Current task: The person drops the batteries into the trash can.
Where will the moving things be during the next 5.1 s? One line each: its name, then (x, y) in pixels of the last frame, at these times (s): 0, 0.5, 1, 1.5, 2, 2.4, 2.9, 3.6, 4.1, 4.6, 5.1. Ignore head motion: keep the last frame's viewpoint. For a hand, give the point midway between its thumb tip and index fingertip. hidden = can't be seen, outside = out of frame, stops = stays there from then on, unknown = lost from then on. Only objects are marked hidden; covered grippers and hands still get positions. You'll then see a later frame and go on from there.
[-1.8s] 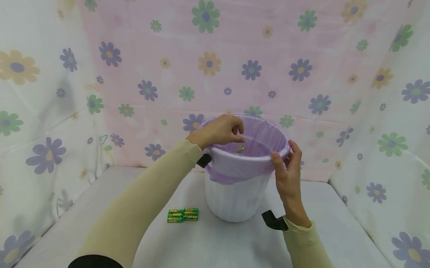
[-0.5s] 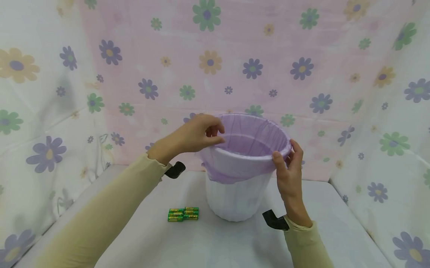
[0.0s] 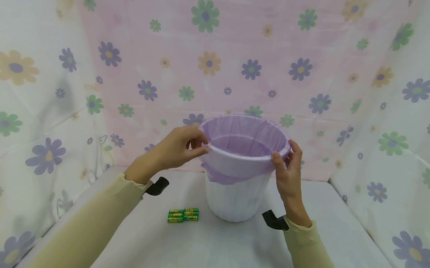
green and yellow battery: (175, 220) (175, 220) (175, 220) (175, 220) (175, 220) (177, 221) (178, 227) (179, 227) (181, 212) (182, 185) (186, 151)
left hand: (203, 150) (191, 173) (186, 194) (181, 211) (177, 223) (176, 224) (177, 231) (177, 230) (179, 216) (179, 189) (183, 156)

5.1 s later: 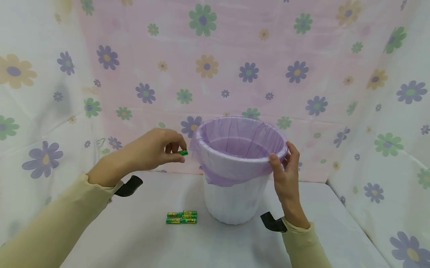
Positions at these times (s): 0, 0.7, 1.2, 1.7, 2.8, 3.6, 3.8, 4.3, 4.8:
green and yellow battery: (183, 153) (217, 135) (234, 135) (240, 139) hidden hidden hidden hidden hidden
left hand: (180, 158) (214, 139) (231, 140) (236, 144) (237, 142) (211, 139) (204, 140) (190, 148) (188, 173)

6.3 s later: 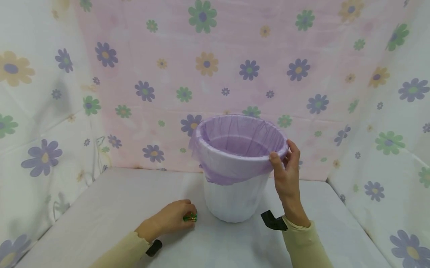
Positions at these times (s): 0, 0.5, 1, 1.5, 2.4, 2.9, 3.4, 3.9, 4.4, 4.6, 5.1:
green and yellow battery: (190, 220) (192, 223) (192, 225) (193, 225) (192, 203) (196, 181) (203, 149) (224, 136) (239, 135) (241, 137) (242, 138)
left hand: (190, 221) (191, 227) (191, 229) (191, 228) (189, 206) (193, 185) (200, 155) (220, 141) (235, 140) (237, 141) (239, 142)

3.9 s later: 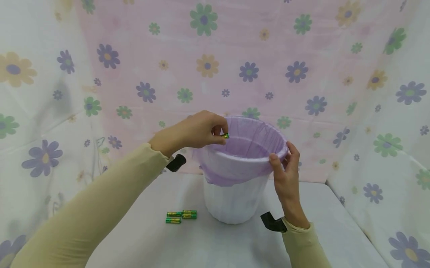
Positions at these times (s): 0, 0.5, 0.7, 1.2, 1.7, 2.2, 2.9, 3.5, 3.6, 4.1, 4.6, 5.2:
green and yellow battery: (225, 136) (239, 136) (241, 138) (243, 139) hidden hidden hidden hidden hidden hidden hidden hidden
left hand: (221, 141) (236, 141) (238, 142) (239, 143) (239, 142) (233, 139) (211, 151) (191, 175) (188, 178) (183, 204) (177, 217) (176, 223)

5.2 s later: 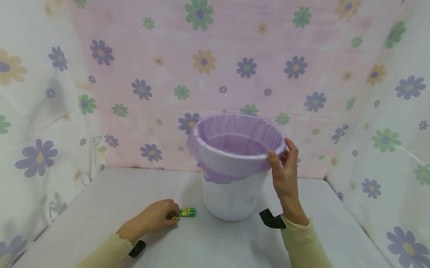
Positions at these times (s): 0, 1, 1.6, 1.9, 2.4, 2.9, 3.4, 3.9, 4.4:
green and yellow battery: (173, 217) (176, 220) (179, 195) (179, 178) (193, 144) (224, 131) (238, 132) (243, 137) (239, 152)
left hand: (174, 221) (175, 223) (177, 199) (177, 181) (190, 148) (220, 136) (235, 136) (240, 141) (240, 139)

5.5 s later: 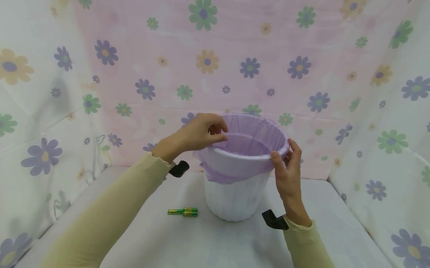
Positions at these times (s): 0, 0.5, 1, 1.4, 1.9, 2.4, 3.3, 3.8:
left hand: (222, 137) (195, 149) (189, 182) (191, 200) (191, 214) (192, 217) (190, 225) (190, 225)

